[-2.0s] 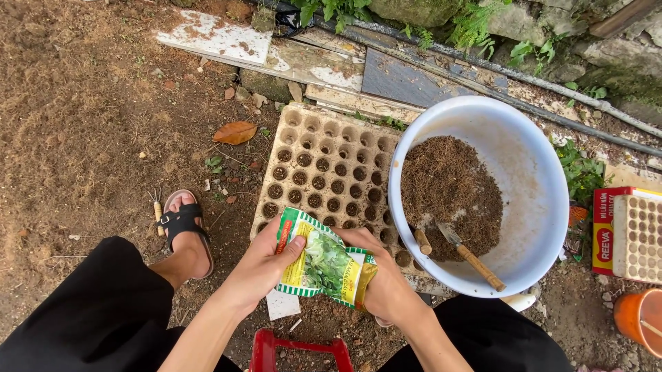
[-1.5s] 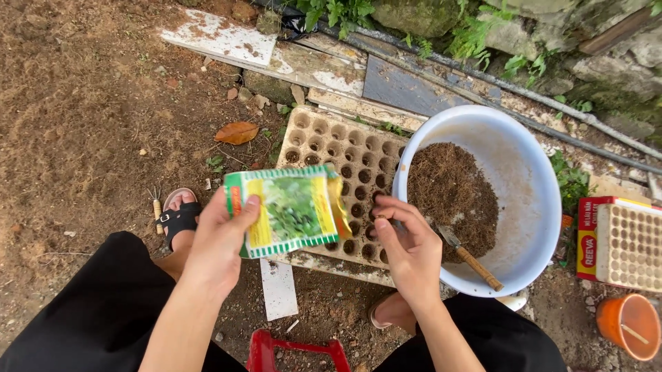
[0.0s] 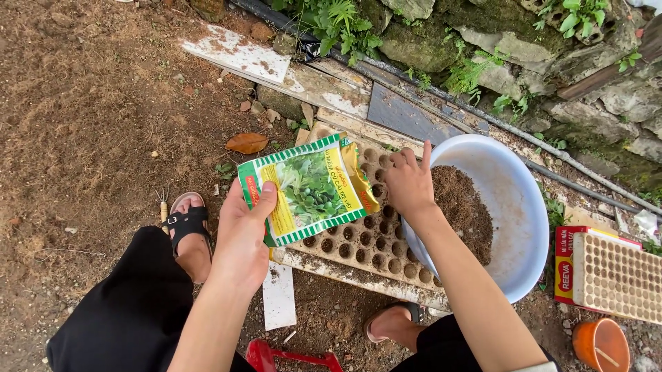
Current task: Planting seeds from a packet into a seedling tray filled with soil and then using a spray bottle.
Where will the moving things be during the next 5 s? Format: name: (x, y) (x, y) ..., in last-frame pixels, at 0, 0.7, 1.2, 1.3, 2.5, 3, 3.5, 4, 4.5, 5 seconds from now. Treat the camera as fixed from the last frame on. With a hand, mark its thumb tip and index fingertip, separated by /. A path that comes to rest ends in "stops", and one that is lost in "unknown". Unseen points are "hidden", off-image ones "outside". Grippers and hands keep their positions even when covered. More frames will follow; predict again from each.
green and yellow seed packet: (307, 190) (296, 240) (347, 261) (352, 270) (292, 210) (287, 206) (293, 202) (295, 201) (402, 290) (390, 336)
left hand: (277, 180)/(275, 165) (292, 180)/(301, 203) (316, 191)/(324, 214) (327, 201)/(322, 234) (238, 173)/(267, 181) (228, 167)/(260, 174) (236, 168)/(260, 168) (241, 177)/(266, 175) (373, 276)/(372, 268) (388, 333)/(382, 332)
right hand: (390, 190)/(389, 185) (442, 238)/(420, 203) (385, 302)/(388, 314) (358, 295)/(344, 251) (399, 178)/(398, 178) (385, 184)/(384, 177) (379, 186)/(381, 183) (347, 288)/(364, 300) (423, 318)/(419, 320) (396, 341)/(395, 344)

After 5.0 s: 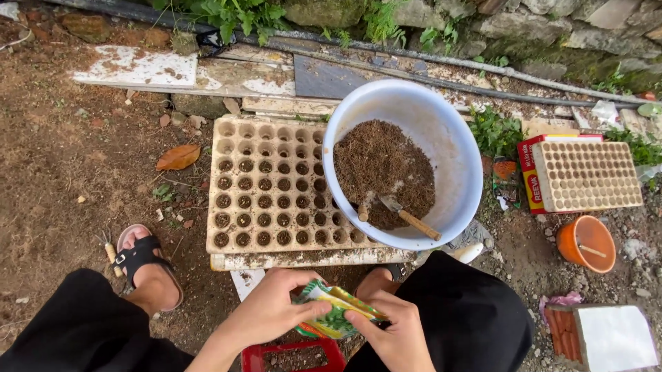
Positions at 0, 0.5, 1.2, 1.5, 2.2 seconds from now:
green and yellow seed packet: (333, 310) (302, 292) (306, 276) stops
left hand: (333, 308)/(328, 308) (248, 234)/(243, 226) (250, 238)/(247, 230) (250, 236)/(248, 231) (251, 232)/(245, 222)
right hand: (346, 312)/(349, 313) (321, 299)/(313, 289) (323, 271)/(334, 269) (381, 269)/(371, 270) (453, 212)/(449, 208)

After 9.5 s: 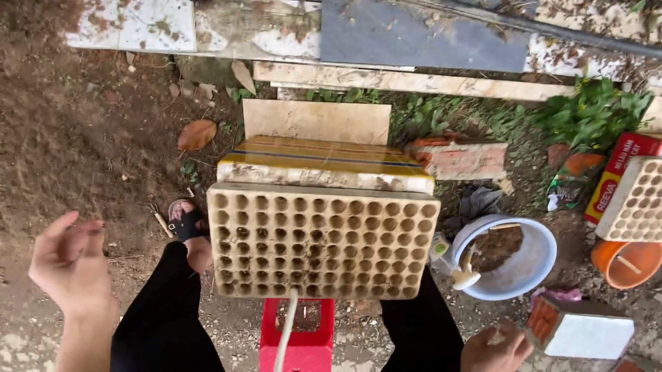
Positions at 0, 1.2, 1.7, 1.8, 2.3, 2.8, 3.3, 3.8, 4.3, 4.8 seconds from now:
clear spray bottle with white trigger head: (448, 260) (448, 260) (448, 260) (448, 260) (478, 303) (356, 328) (334, 324) (326, 328) stops
right hand: (495, 321)/(495, 319) outside/(545, 368) (441, 297)/(465, 297) (441, 278)/(475, 276) (507, 313)/(508, 306) (338, 331)/(341, 319) (316, 319)/(322, 319) (311, 323)/(313, 322) (311, 326)/(314, 330) (313, 325)/(315, 323)

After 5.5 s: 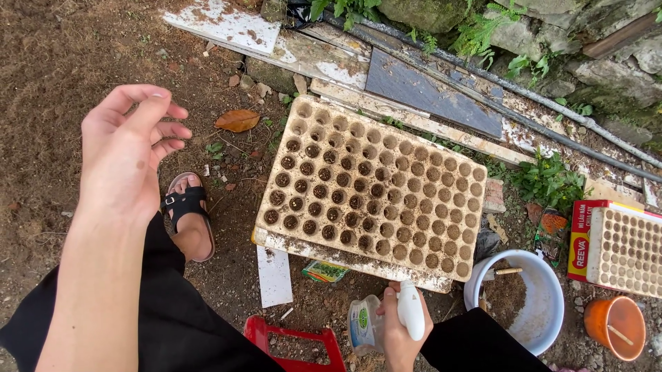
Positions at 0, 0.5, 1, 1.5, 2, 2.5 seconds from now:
clear spray bottle with white trigger head: (379, 320) (365, 317) (355, 317) (353, 319) (416, 317) outside
left hand: (173, 95)/(167, 99) (170, 96)/(164, 98) (168, 98)/(163, 101) (178, 100)/(172, 102) (200, 98)/(195, 102) (242, 215)/(240, 208)
right hand: (387, 290)/(389, 285) (362, 295)/(364, 290) (348, 293)/(353, 295) (343, 297)/(344, 294) (458, 326)/(462, 300) outside

